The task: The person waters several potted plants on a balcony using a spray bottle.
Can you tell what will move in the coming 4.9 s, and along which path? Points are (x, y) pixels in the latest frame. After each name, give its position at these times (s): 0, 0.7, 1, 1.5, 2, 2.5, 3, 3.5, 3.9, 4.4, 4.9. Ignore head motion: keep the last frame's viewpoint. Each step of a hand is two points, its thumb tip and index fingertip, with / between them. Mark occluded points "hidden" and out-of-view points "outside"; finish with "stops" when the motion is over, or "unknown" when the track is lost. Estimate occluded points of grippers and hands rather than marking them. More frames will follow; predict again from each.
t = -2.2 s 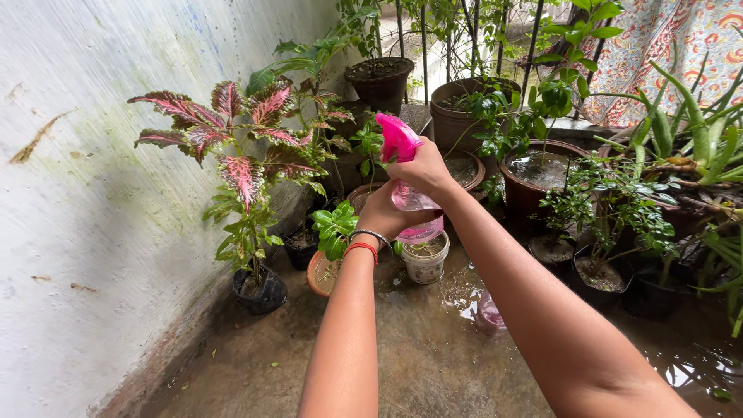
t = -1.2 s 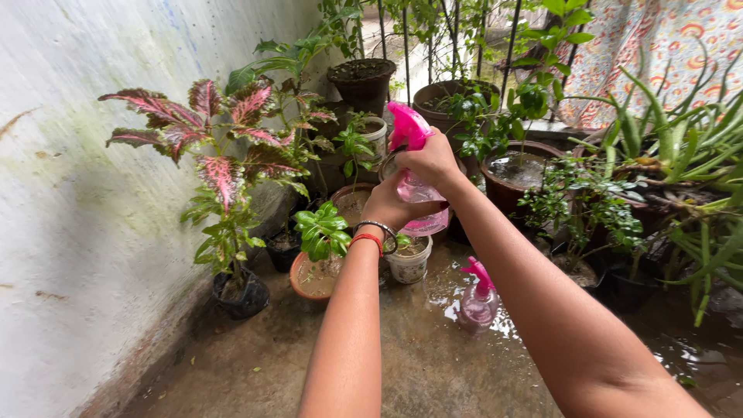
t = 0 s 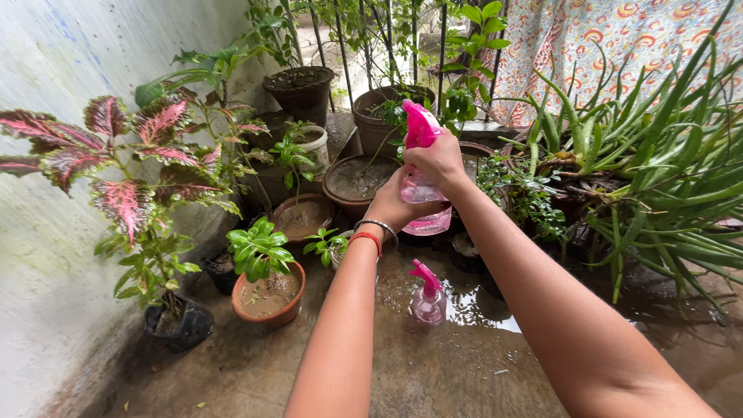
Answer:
pink spray bottle: (424, 170) (320, 183) (267, 189) (213, 190) (164, 198) (178, 194) (181, 188) (191, 178) (157, 191) (139, 210) (192, 183)
left hand: (443, 207)/(421, 167) (348, 227)/(317, 177) (301, 230)/(266, 178) (251, 234)/(212, 183) (205, 246)/(168, 200) (215, 240)/(178, 193) (216, 237)/(184, 189) (226, 229)/(193, 177) (188, 244)/(168, 191) (176, 259)/(150, 196) (231, 229)/(202, 177)
right hand: (408, 156)/(407, 145) (297, 170)/(297, 163) (238, 183)/(230, 162) (178, 183)/(177, 171) (128, 192)/(118, 175) (143, 188)/(133, 166) (150, 183)/(141, 161) (159, 172)/(151, 154) (113, 181)/(109, 166) (90, 206)/(92, 188) (155, 172)/(152, 156)

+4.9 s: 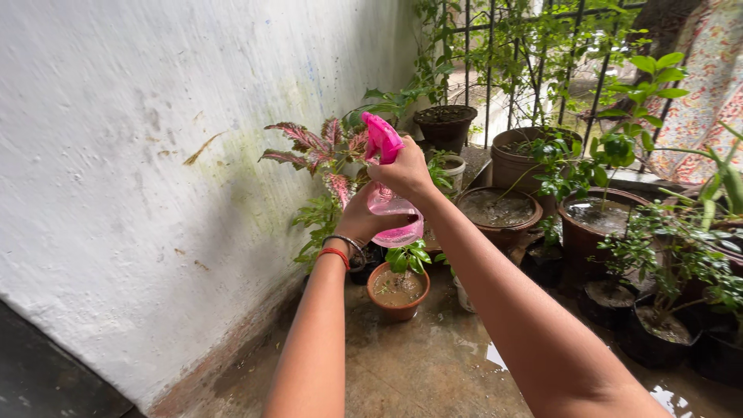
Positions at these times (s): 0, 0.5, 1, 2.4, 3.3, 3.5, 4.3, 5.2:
pink spray bottle: (391, 181) (429, 202) (458, 207) (487, 224) (500, 298) (497, 295) (475, 257) (525, 215)
left hand: (410, 220)/(391, 179) (444, 242)/(431, 200) (477, 246)/(456, 203) (505, 257)/(488, 219) (521, 324)/(511, 307) (517, 320)/(509, 306) (490, 288)/(481, 269) (537, 255)/(526, 220)
right hand: (375, 169)/(374, 158) (412, 191)/(408, 176) (445, 195)/(447, 186) (470, 218)/(472, 204) (485, 288)/(490, 281) (482, 286)/(482, 279) (460, 249)/(460, 236) (512, 208)/(511, 189)

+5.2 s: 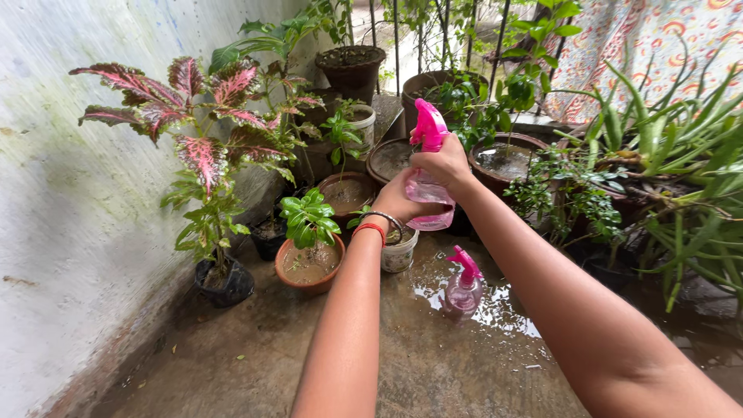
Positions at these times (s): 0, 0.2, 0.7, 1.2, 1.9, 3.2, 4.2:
pink spray bottle: (430, 166) (450, 161) (491, 161) (504, 167) (525, 162) outside (718, 149)
left hand: (444, 209)/(432, 171) (463, 205)/(450, 165) (500, 203)/(483, 165) (515, 210)/(497, 174) (538, 207)/(514, 165) outside/(713, 144) (731, 204)/(690, 149)
right hand: (416, 160)/(414, 139) (437, 154)/(438, 137) (477, 154)/(483, 130) (487, 158)/(496, 139) (511, 155)/(521, 129) (733, 125)/outside (702, 134)/(716, 112)

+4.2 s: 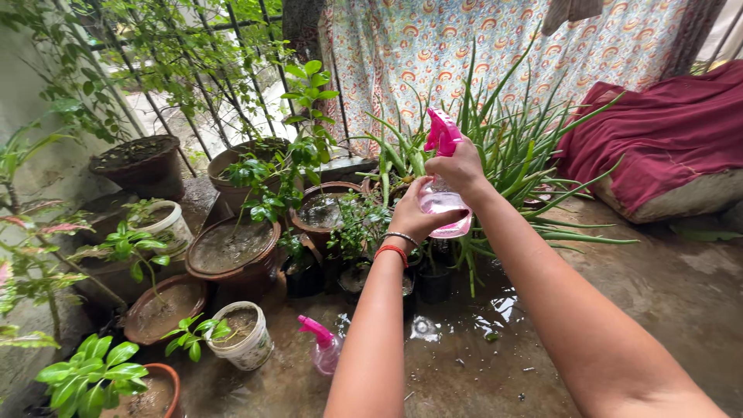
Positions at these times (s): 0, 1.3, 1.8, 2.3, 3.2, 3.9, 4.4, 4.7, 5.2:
pink spray bottle: (443, 175) (354, 195) (339, 198) (334, 204) (282, 213) (333, 194) (409, 178) (446, 178) (488, 175)
left hand: (462, 217)/(431, 178) (372, 234)/(339, 203) (357, 239)/(326, 206) (352, 243)/(324, 211) (306, 253)/(278, 218) (345, 238)/(329, 198) (422, 222)/(400, 181) (458, 222)/(437, 181) (504, 226)/(479, 174)
right hand: (430, 167)/(432, 148) (333, 190)/(334, 162) (325, 190)/(322, 177) (319, 197)/(315, 176) (264, 206)/(258, 186) (315, 176)/(320, 160) (393, 162)/(397, 152) (431, 161)/(430, 143) (475, 154)/(476, 142)

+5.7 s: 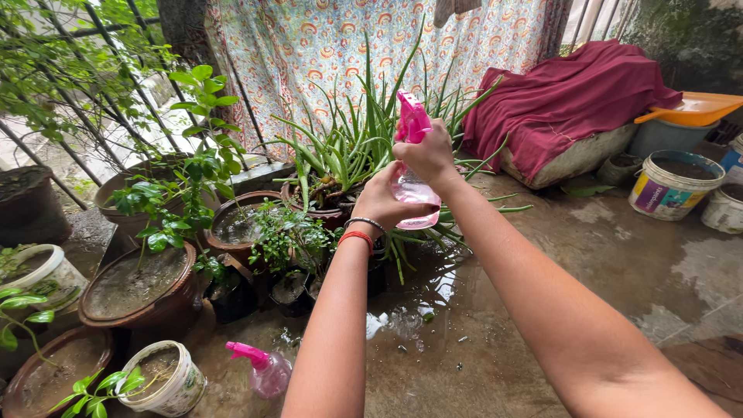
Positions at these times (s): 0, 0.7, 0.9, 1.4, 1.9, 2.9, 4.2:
pink spray bottle: (413, 161) (421, 166) (414, 165) (387, 174) (355, 182) (359, 180) (390, 159)
left hand: (433, 210)/(407, 161) (439, 211)/(415, 165) (432, 213)/(409, 167) (408, 217)/(387, 176) (380, 224)/(355, 181) (382, 224)/(357, 182) (412, 205)/(380, 165)
right hand: (400, 146)/(398, 135) (410, 149)/(411, 131) (402, 149)/(404, 137) (372, 158)/(378, 146) (338, 168)/(342, 155) (343, 167)/(345, 148) (363, 149)/(370, 123)

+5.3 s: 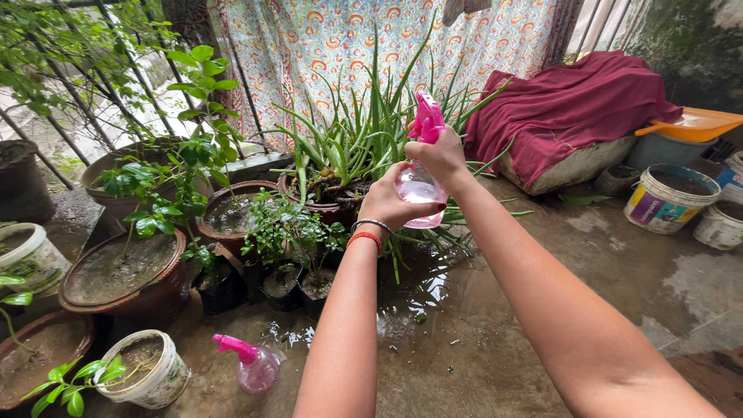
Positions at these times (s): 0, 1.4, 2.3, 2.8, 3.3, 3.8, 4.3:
pink spray bottle: (424, 161) (245, 159) (1, 4) outside outside (23, 57) (110, 144)
left hand: (441, 208)/(409, 167) (263, 188)/(241, 163) (36, 53)/(12, 13) outside (8, 41)/outside (60, 86)/(25, 62) (130, 158)/(130, 151)
right hand: (411, 146)/(413, 133) (221, 147)/(225, 140) outside outside outside outside (84, 131)/(94, 133)

